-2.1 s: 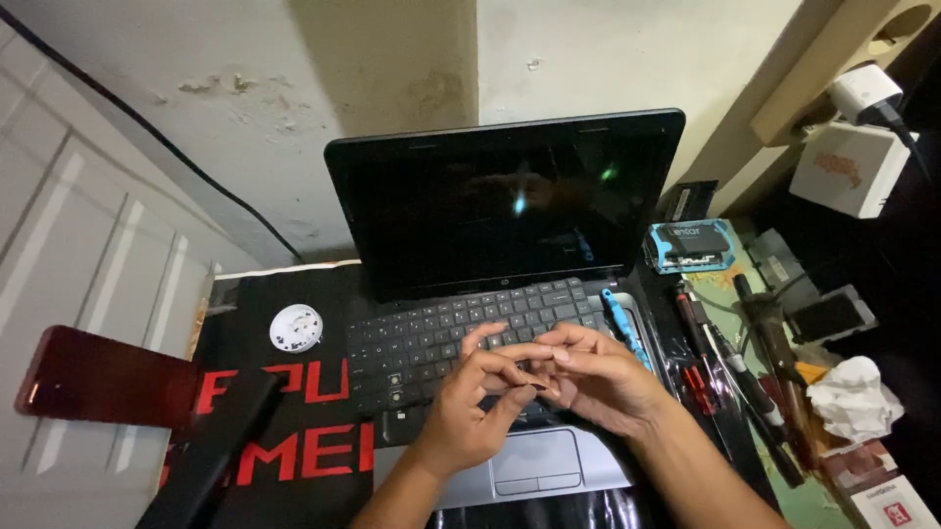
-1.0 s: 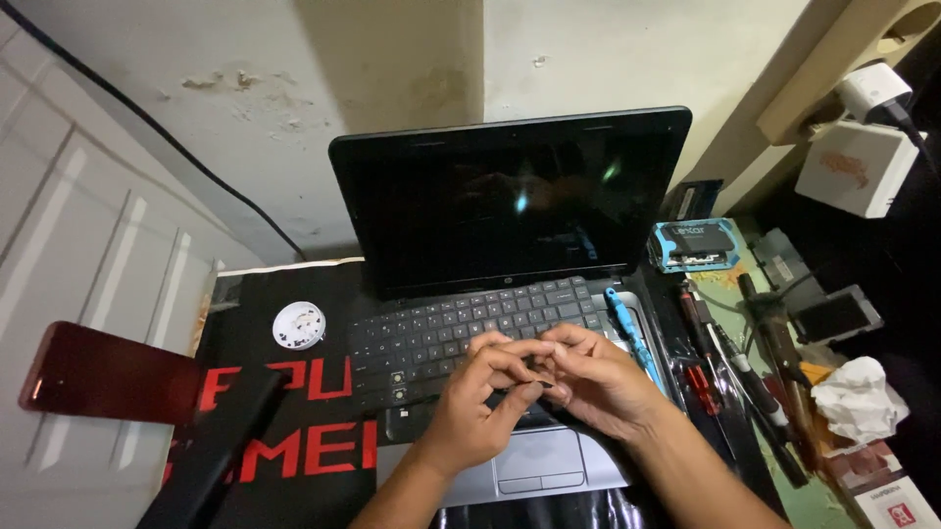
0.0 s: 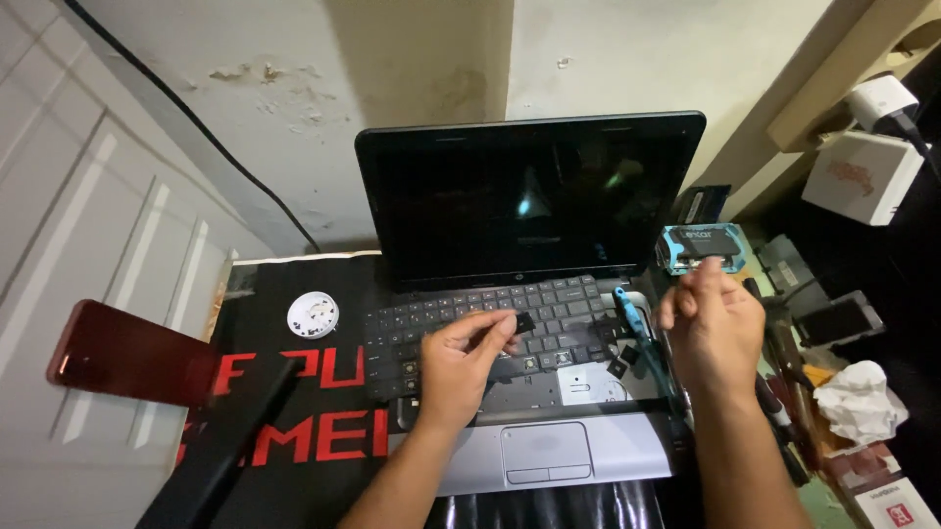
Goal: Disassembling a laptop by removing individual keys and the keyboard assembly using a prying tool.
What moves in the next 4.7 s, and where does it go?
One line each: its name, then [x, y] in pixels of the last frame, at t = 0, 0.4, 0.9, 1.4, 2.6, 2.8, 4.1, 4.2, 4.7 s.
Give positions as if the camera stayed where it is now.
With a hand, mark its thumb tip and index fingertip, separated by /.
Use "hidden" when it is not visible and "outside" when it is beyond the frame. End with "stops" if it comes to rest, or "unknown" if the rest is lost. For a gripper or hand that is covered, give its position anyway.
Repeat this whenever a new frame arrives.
black keycap: [522, 322] [534, 333] [543, 336] hidden [611, 312] [608, 324] [583, 413] [584, 413] [532, 403]
left hand: [516, 324]/[515, 316] [534, 337]/[531, 329] [534, 341]/[535, 338] [492, 317]/[503, 324] [480, 403]/[497, 387] [478, 401]/[494, 387] [584, 427]/[575, 400] [583, 426]/[573, 402] [535, 414]/[527, 401]
right hand: [717, 257]/[689, 290] [636, 283]/[641, 285] [560, 351]/[552, 311] [631, 284]/[627, 303] [612, 323]/[592, 307] [627, 288]/[618, 293] [602, 404]/[588, 401] [604, 396]/[590, 409] [671, 298]/[678, 290]

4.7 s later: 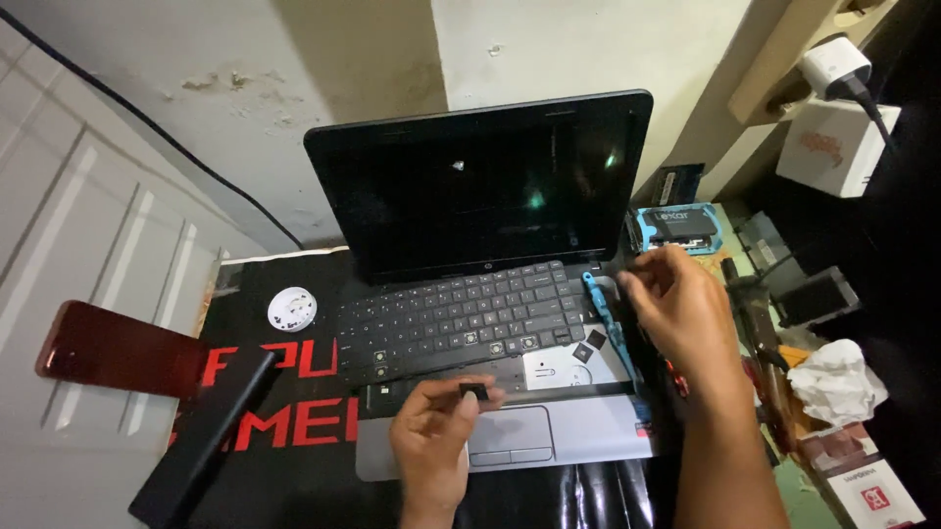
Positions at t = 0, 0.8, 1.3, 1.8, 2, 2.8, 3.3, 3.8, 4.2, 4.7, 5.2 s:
blue toothbrush: [612, 326] [564, 304] [560, 277] [542, 274] [536, 276] [527, 282] [529, 280] [530, 276] [521, 283] stops
black keycap: [473, 391] [483, 370] [491, 304] [475, 292] [472, 292] [478, 301] [469, 297] [463, 294] [474, 301] [473, 304] [483, 306]
left hand: [475, 401]/[470, 388] [477, 380]/[483, 355] [485, 307]/[488, 286] [469, 299]/[469, 278] [468, 306]/[467, 279] [480, 307]/[474, 285] [470, 305]/[465, 282] [460, 304]/[456, 281] [469, 310]/[465, 285] [472, 309]/[468, 285] [479, 316]/[473, 293]
right hand: [622, 284]/[631, 275] [579, 297]/[579, 279] [581, 276]/[593, 255] [562, 278]/[573, 263] [555, 279]/[568, 264] [554, 283]/[566, 266] [560, 281]/[572, 264] [564, 277]/[575, 260] [557, 283]/[566, 266] stops

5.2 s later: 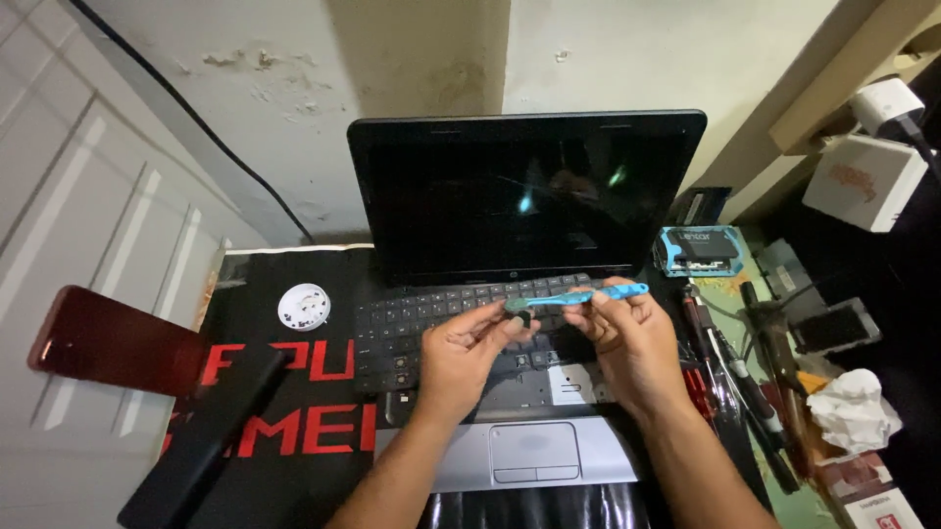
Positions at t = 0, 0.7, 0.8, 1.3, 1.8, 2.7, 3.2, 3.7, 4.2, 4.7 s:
black laptop keyboard: [478, 332] [478, 332] [478, 332] [478, 332] [478, 332] [480, 330] [475, 331] [488, 327] [478, 301] [450, 290]
blue toothbrush: [576, 297] [691, 295] [658, 293] [635, 296] [646, 291] stops
black keycap: [522, 316] [499, 300] [506, 303] [521, 316] [541, 332] [582, 301] [585, 302] [585, 305] [594, 288] [591, 295]
left hand: [518, 326]/[511, 301] [495, 308]/[500, 288] [499, 312]/[506, 289] [513, 324]/[519, 302] [539, 338]/[534, 321] [534, 347]/[530, 332] [537, 369]/[534, 342] [545, 369]/[539, 343] [613, 472]/[571, 447] [527, 332]/[543, 345]
right hand: [598, 296]/[607, 282] [688, 274]/[679, 280] [649, 311]/[663, 277] [620, 305]/[633, 281] [543, 345]/[539, 332] [589, 305]/[590, 307] [596, 301]/[594, 306] [590, 303]/[579, 308] [606, 291]/[596, 292] [589, 306]/[592, 304]

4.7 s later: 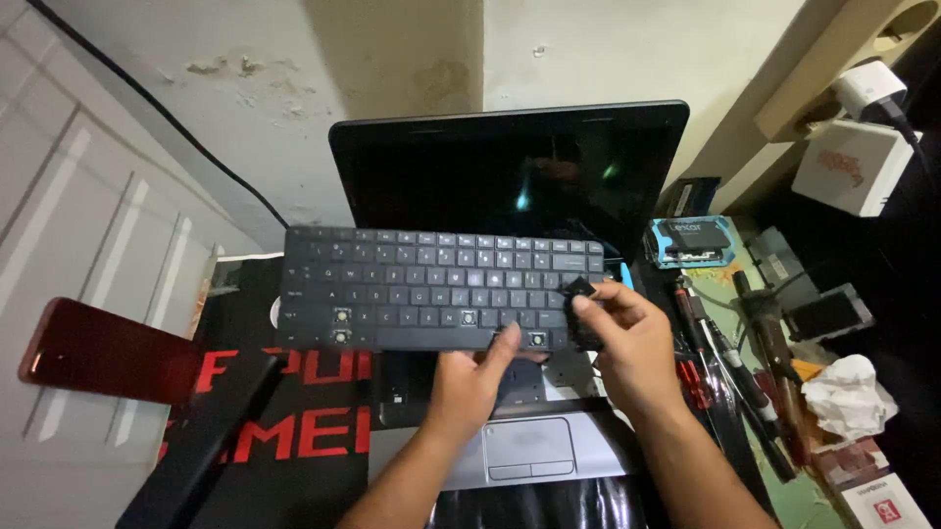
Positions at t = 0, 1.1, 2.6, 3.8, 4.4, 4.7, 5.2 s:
black keycap: [579, 291] [526, 331] [509, 335] [510, 337] [511, 338] [510, 338] [511, 329]
left hand: [516, 330]/[534, 342] [513, 334]/[495, 306] [529, 345]/[513, 312] [531, 343]/[511, 309] [531, 344]/[515, 312] [524, 351]/[511, 325] [484, 321]/[495, 306]
right hand: [578, 302]/[581, 300] [533, 324]/[530, 318] [522, 336]/[535, 330] [519, 338]/[531, 339] [516, 337]/[531, 346] [515, 337]/[530, 341] [541, 332]/[539, 326]

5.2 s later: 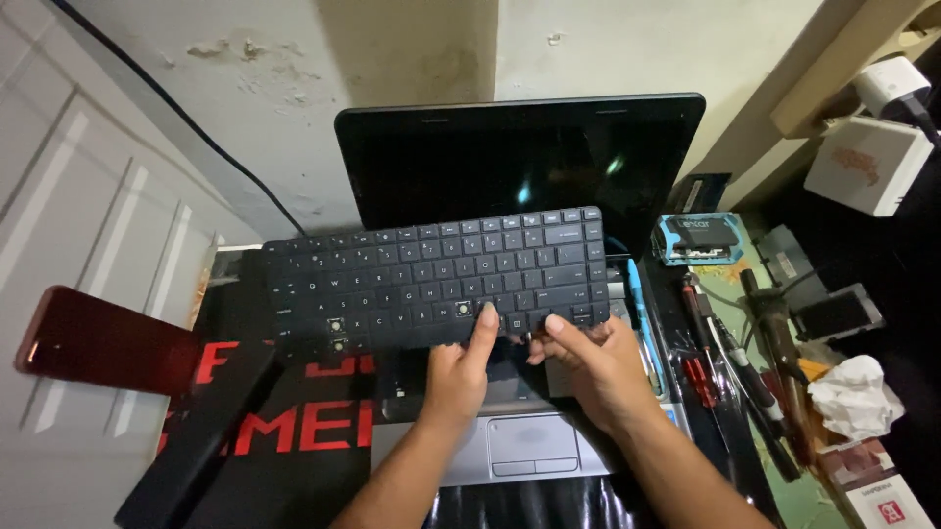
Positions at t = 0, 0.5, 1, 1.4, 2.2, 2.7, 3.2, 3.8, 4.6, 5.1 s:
black laptop keyboard: [441, 285] [446, 288] [446, 285] [455, 276] [426, 279] [418, 281] [425, 281] [410, 280] stops
blue toothbrush: [645, 323] [645, 323] [645, 323] [645, 323] [645, 323] [630, 288] [686, 280] [620, 277] [536, 307] [530, 318]
black keycap: [516, 323] [521, 327] [520, 327] [533, 318] [513, 306] [502, 306] [510, 303] [492, 301] hidden hidden
left hand: [489, 315]/[500, 300] [498, 318]/[504, 306] [486, 320]/[502, 313] [449, 311]/[482, 311] [435, 274]/[435, 250] [433, 284]/[414, 256] [468, 302]/[495, 327] [451, 296]/[431, 265] [443, 293]/[436, 261] [440, 293]/[441, 265]
right hand: [547, 328]/[545, 321] [535, 328]/[526, 352] [540, 331]/[527, 359] [550, 325]/[540, 356] [569, 324]/[579, 305] [623, 309]/[640, 296] [701, 271]/[690, 269] [667, 281]/[636, 272] [551, 321]/[537, 297] [543, 334]/[533, 317]

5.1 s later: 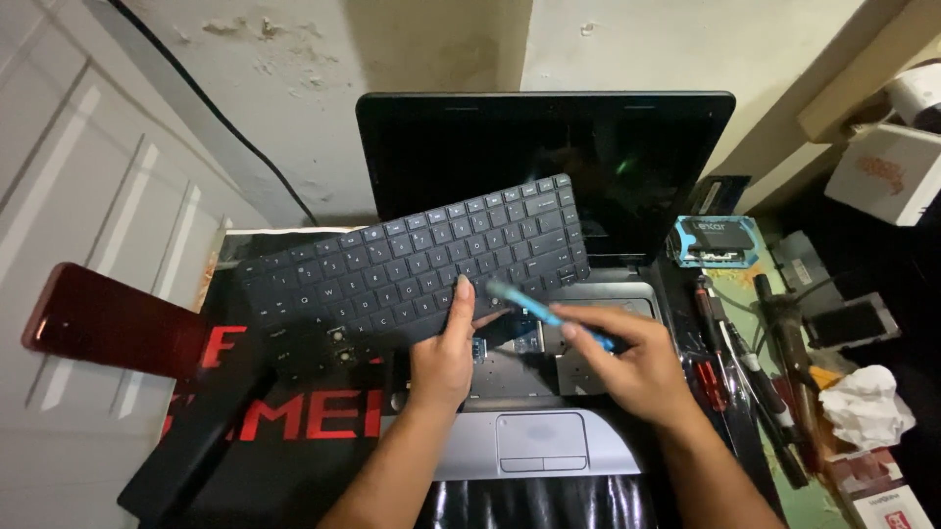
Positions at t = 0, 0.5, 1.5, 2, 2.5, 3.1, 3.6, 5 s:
black laptop keyboard: [421, 275] [430, 280] [456, 279] [457, 279] [455, 279] [436, 276] [442, 277] [451, 283]
blue toothbrush: [550, 316] [573, 307] [575, 322] [585, 302] [588, 299] [587, 305] [576, 319] [590, 306]
black keycap: hidden [523, 313] [529, 348] [529, 343] [527, 344] [511, 327] hidden [527, 351]
left hand: [455, 286]/[458, 258] [479, 298]/[463, 267] [505, 305]/[481, 261] [498, 301]/[477, 262] [494, 310]/[472, 270] [468, 290]/[434, 253] [480, 301]/[452, 262] [498, 307]/[473, 261]
right hand: [560, 333]/[550, 315] [582, 321]/[569, 300] [590, 325]/[594, 318] [603, 310]/[608, 301] [605, 307]/[608, 300] [601, 312]/[605, 304] [591, 325]/[593, 317] [608, 313]/[612, 307]

